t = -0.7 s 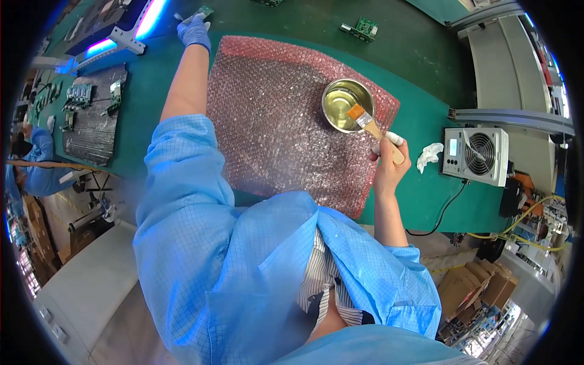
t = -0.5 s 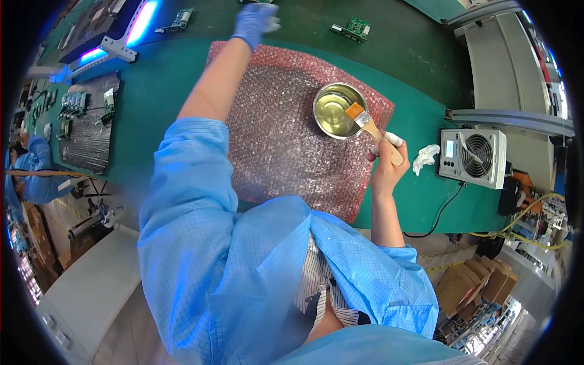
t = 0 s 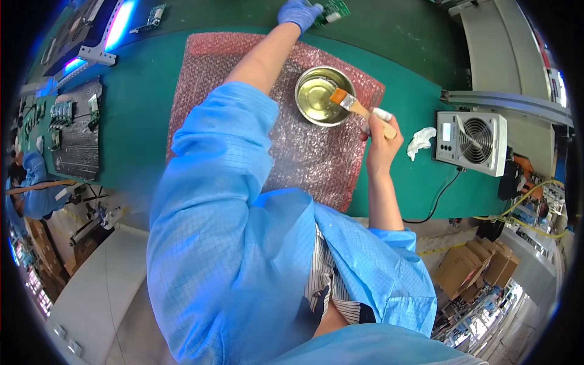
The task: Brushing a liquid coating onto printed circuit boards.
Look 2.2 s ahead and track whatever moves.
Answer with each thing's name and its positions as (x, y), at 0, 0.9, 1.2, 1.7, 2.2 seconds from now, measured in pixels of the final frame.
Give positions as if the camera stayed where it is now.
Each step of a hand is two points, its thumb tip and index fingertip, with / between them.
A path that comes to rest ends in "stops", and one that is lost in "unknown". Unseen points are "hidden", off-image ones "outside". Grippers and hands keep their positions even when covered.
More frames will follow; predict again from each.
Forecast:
wooden-handled brush with orange bristles: (362, 111) (353, 110) (378, 116) (364, 113) (341, 112)
green circuit board with metal bracket: (331, 11) (230, 88) (243, 93) (282, 122) (286, 136)
left hand: (316, 12)/(306, 7) (206, 69)/(215, 68) (225, 77)/(229, 63) (273, 75)/(282, 67) (284, 85)/(293, 77)
right hand: (374, 116)/(372, 113) (360, 106)/(359, 106) (392, 113)/(387, 111) (376, 123)/(374, 109) (355, 121)/(349, 108)

